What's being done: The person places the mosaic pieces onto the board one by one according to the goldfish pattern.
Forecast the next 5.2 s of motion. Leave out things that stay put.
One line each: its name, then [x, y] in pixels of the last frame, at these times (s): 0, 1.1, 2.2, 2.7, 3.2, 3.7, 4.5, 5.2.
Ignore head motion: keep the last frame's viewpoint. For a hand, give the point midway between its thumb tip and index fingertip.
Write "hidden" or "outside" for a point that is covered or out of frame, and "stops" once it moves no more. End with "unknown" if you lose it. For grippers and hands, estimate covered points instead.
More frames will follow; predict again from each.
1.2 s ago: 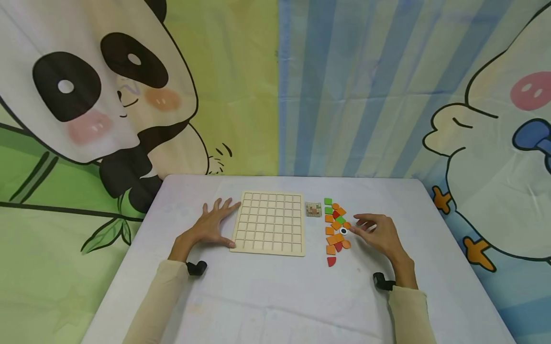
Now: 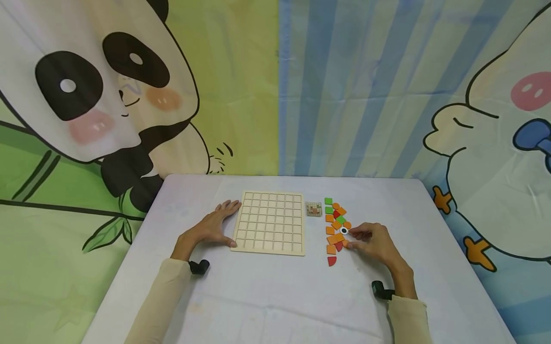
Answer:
orange round mosaic piece: [346, 244] [346, 243] [341, 237] [324, 236] [296, 233] [279, 231] [266, 225] [256, 226]
right hand: [347, 240] [345, 245] [339, 240] [321, 239] [293, 236] [276, 233] [261, 226] [251, 227]

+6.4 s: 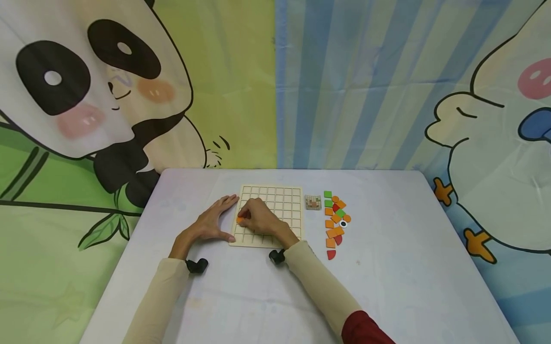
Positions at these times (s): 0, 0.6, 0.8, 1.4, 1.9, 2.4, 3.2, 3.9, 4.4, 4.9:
right hand: [235, 221] [236, 220] [238, 220] [239, 216] [264, 205] [288, 205] [310, 208] [333, 209] [347, 214] [347, 219]

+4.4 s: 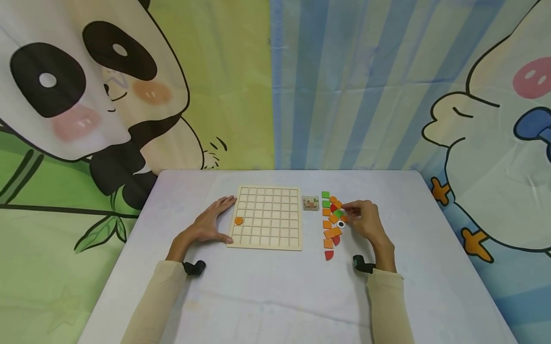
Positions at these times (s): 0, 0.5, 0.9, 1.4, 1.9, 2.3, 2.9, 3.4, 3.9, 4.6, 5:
orange round mosaic piece: [345, 219] [345, 219] [345, 219] [345, 219] [347, 217] [341, 212] [318, 208] [295, 208] [273, 208] [251, 201] [244, 203]
right hand: [345, 214] [345, 219] [344, 220] [344, 220] [345, 218] [340, 214] [315, 210] [293, 211] [270, 210] [245, 203] [238, 203]

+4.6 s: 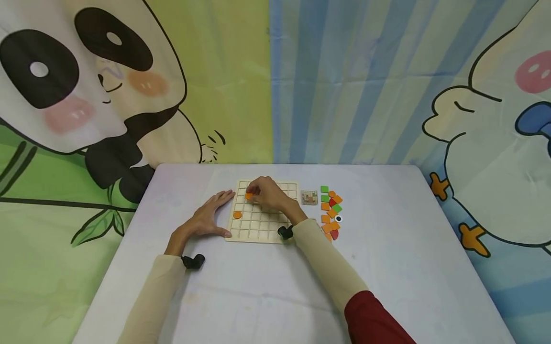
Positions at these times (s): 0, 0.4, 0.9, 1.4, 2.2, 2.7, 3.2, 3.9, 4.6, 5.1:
right hand: [244, 197] [237, 197] [237, 198] [237, 197] [239, 198] [246, 197] [263, 199] [297, 196] [327, 189] [330, 193]

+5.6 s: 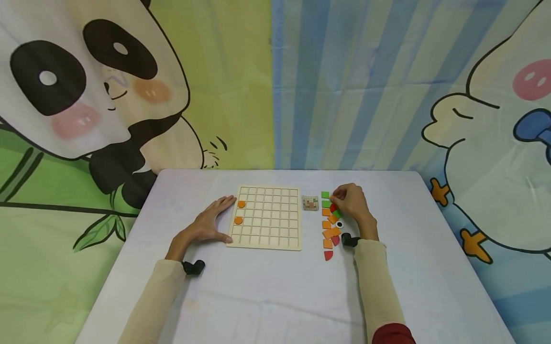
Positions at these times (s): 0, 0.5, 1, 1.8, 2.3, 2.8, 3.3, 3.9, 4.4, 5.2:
orange round mosaic piece: [333, 199] [334, 198] [334, 198] [324, 193] [291, 209] [267, 222] [256, 227] [246, 230] stops
right hand: [331, 198] [332, 196] [334, 198] [321, 194] [287, 212] [263, 224] [250, 230] [241, 231] stops

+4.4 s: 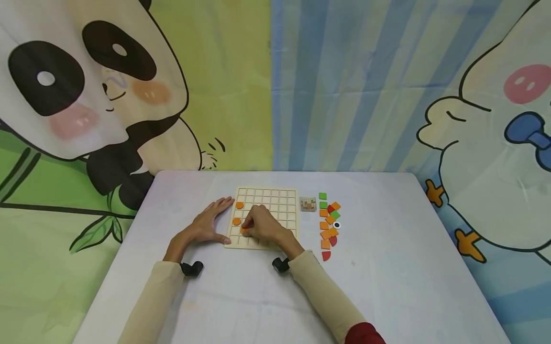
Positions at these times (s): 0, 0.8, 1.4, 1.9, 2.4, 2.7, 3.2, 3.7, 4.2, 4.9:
right hand: [238, 232] [242, 230] [276, 221] [312, 217] [329, 236] [329, 253] [326, 258] [325, 260] [326, 262] [321, 259]

